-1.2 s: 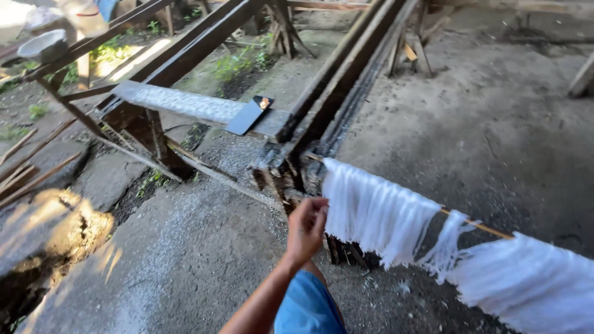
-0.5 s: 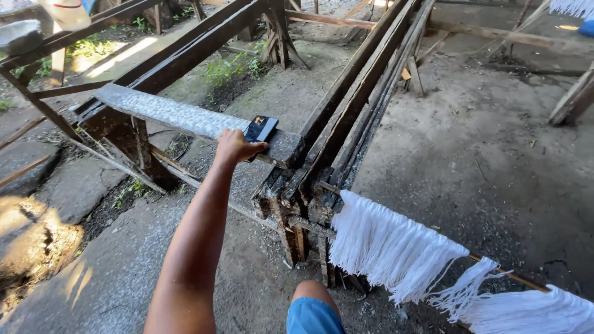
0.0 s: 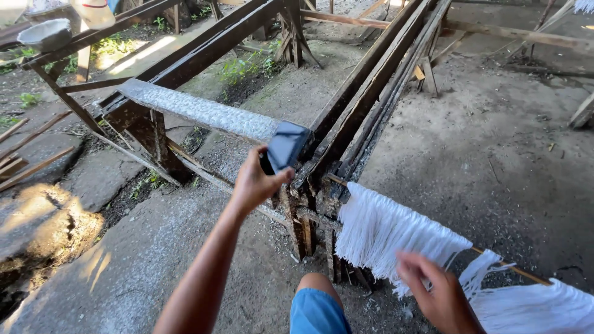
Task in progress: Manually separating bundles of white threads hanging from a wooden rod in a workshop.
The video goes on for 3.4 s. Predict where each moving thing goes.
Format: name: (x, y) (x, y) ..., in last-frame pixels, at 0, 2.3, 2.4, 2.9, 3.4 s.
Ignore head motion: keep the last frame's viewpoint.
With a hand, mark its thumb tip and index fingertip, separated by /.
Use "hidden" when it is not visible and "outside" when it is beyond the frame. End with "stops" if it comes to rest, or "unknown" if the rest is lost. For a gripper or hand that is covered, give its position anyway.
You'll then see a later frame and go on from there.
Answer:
black smartphone: (285, 148) (269, 137) (269, 133) (281, 129) (282, 132)
left hand: (293, 176)/(268, 149) (279, 162)/(246, 134) (279, 158)/(247, 131) (291, 146)/(263, 135) (288, 142)/(255, 128)

